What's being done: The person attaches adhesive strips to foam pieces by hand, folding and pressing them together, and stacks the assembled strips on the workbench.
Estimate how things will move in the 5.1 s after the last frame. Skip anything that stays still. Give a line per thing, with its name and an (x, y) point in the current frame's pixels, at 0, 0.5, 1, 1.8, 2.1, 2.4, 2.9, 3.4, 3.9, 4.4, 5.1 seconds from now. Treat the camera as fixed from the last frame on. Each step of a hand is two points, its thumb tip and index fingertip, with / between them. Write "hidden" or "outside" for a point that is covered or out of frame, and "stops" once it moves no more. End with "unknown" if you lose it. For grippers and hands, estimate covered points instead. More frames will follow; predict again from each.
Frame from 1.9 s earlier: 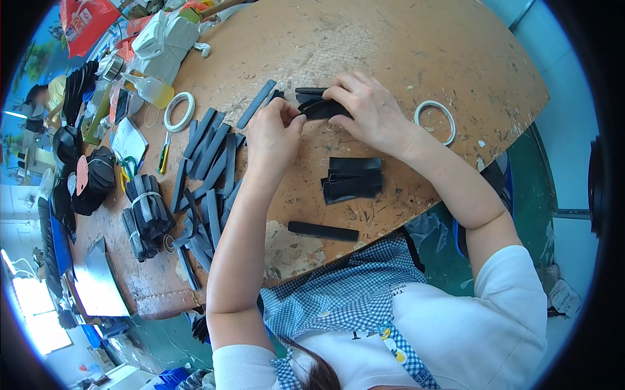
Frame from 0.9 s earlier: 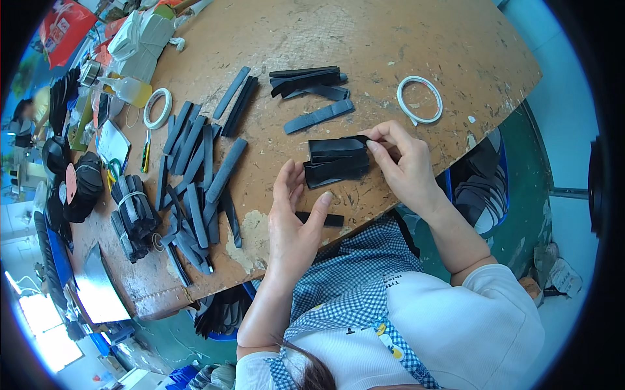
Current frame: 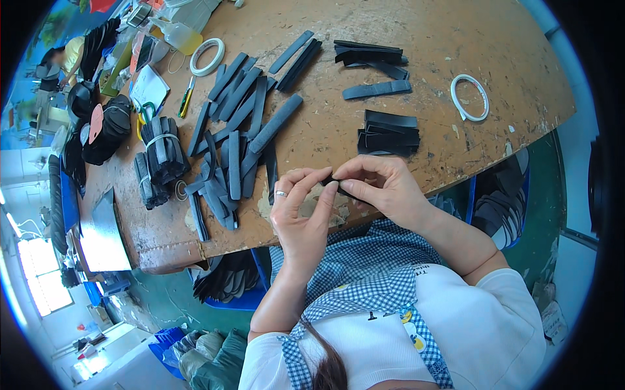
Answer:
grey-black foam strip: (377, 90) (377, 90) (377, 90) (377, 90) (377, 90) (373, 90) (364, 91) (333, 194) (334, 193) (351, 194) (351, 194)
black foam strip: (344, 188) (335, 181) (340, 181) (382, 156) (393, 116) (388, 118) stops
left hand: (333, 188)/(326, 171) (326, 181)/(325, 168) (336, 179)/(335, 167) (397, 136)/(393, 134) (393, 88)/(388, 81) (387, 73)/(385, 62) (374, 76)/(370, 68) (316, 198)/(313, 189) (301, 212)/(301, 203) (315, 204)/(308, 190) (326, 194)/(322, 183)
right hand: (344, 186)/(334, 177) (348, 183)/(344, 166) (359, 178)/(350, 169) (425, 141)/(424, 136) (436, 96)/(437, 96) (424, 78)/(427, 73) (402, 75)/(396, 68) (344, 193)/(342, 185) (328, 210)/(320, 200) (332, 185)/(326, 171) (339, 191)/(335, 179)

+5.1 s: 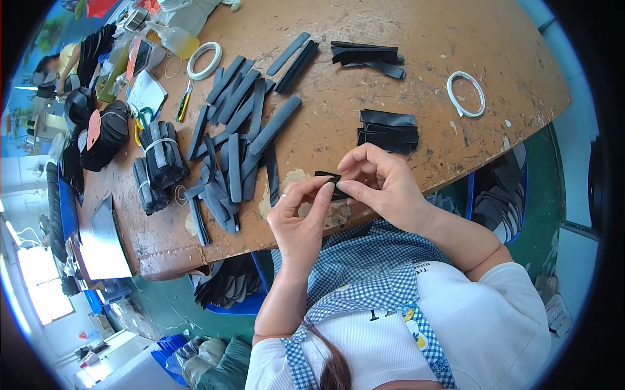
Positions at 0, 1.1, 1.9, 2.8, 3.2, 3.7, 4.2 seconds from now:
black foam strip: (340, 182) (362, 184) (390, 118) stops
black foam strip: hidden hidden hidden hidden hidden (331, 195) (348, 181)
left hand: (329, 190)/(325, 179) (377, 164)/(371, 155) (400, 120)/(379, 87) (329, 139)/(323, 123) (300, 205)/(296, 190) (312, 218)/(311, 202) (327, 195)/(320, 173)
right hand: (343, 186)/(339, 174) (396, 167)/(394, 159) (456, 99)/(450, 79) (401, 135)/(400, 119) (335, 200)/(330, 192) (334, 198)/(331, 190) (342, 184)/(337, 176)

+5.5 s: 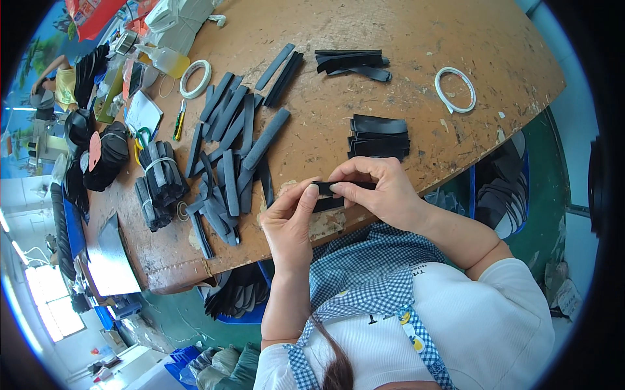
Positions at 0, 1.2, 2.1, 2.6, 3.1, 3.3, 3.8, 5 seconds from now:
grey-black foam strip: (330, 204) (330, 204) (330, 204) (330, 204) (330, 204) (330, 204) (330, 204) (307, 210)
black foam strip: (335, 188) (378, 120) (378, 120) (378, 120) (378, 120) (378, 120) (378, 120) hidden
black foam strip: hidden hidden (339, 173) (331, 182) (332, 186) (331, 186) (333, 187) (378, 121)
left hand: (315, 190)/(316, 179) (288, 194)/(285, 184) (290, 233)/(286, 222) (314, 204)/(304, 187) (312, 195)/(311, 184) (311, 193)/(311, 182) (321, 191)/(320, 181) (294, 222)/(288, 211)
right hand: (337, 190)/(331, 181) (322, 198)/(317, 187) (315, 200)/(313, 189) (325, 200)/(317, 191) (329, 194)/(326, 181) (332, 194)/(327, 180) (342, 189)/(338, 181) (315, 214)/(310, 206)

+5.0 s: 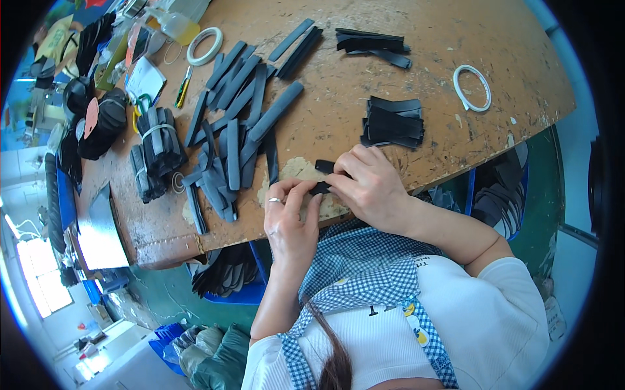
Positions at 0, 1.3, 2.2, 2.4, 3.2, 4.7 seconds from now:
grey-black foam strip: (322, 187) (350, 170) (364, 163) (368, 162) (433, 137) (397, 112)
left hand: (314, 198)/(308, 184) (345, 175)/(339, 157) (351, 164)/(349, 151) (354, 163)/(353, 151) (426, 132)/(422, 122) (314, 197)/(331, 175)
right hand: (340, 190)/(336, 180) (360, 172)/(350, 161) (378, 164)/(369, 155) (381, 162)/(373, 155) (436, 135)/(432, 129) (352, 187)/(346, 174)

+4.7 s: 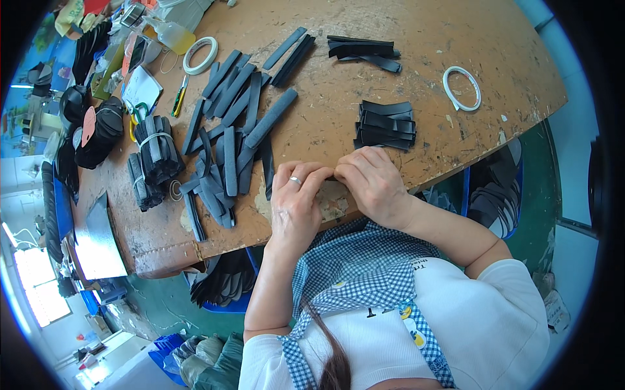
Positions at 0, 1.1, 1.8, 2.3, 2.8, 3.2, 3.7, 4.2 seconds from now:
black foam strip: (334, 177) (345, 184) (344, 169) (348, 171) (401, 134) (395, 103) (388, 106) (388, 106)
left hand: (311, 194)/(327, 172) (333, 183)/(328, 165) (340, 165)/(339, 152) (346, 159)/(342, 152) (401, 119)/(397, 117) (348, 114)/(342, 107) (317, 168)/(320, 157) (315, 177)/(321, 167)
right hand: (346, 182)/(341, 170) (349, 180)/(338, 169) (365, 163)/(357, 155) (369, 163)/(367, 159) (427, 121)/(428, 119) (413, 88)/(415, 84) (349, 172)/(343, 157) (347, 184)/(339, 168)

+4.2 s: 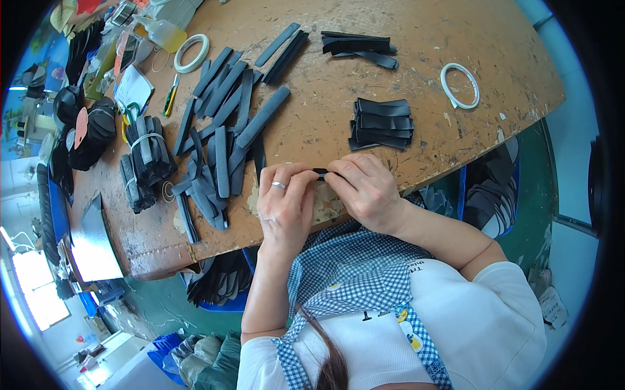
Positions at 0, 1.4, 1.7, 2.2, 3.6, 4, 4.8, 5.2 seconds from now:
black foam strip: (322, 174) (337, 180) (340, 186) (349, 166) (418, 95) (413, 93) (381, 106) (381, 106)
long black foam strip: (373, 160) (373, 160) (373, 160) (373, 160) (373, 160) (373, 160) (320, 173) (327, 184)
left hand: (307, 184)/(312, 174) (323, 182)/(316, 162) (319, 181)/(316, 166) (329, 169)/(327, 158) (406, 134)/(415, 103) (403, 138)/(410, 112) (277, 184)/(274, 163) (311, 189)/(300, 162)
right hand: (341, 191)/(331, 174) (342, 174)/(333, 167) (335, 177)/(327, 168) (355, 168)/(349, 156) (425, 100)/(427, 91) (440, 131)/(431, 114) (332, 181)/(334, 167) (326, 181)/(324, 174)

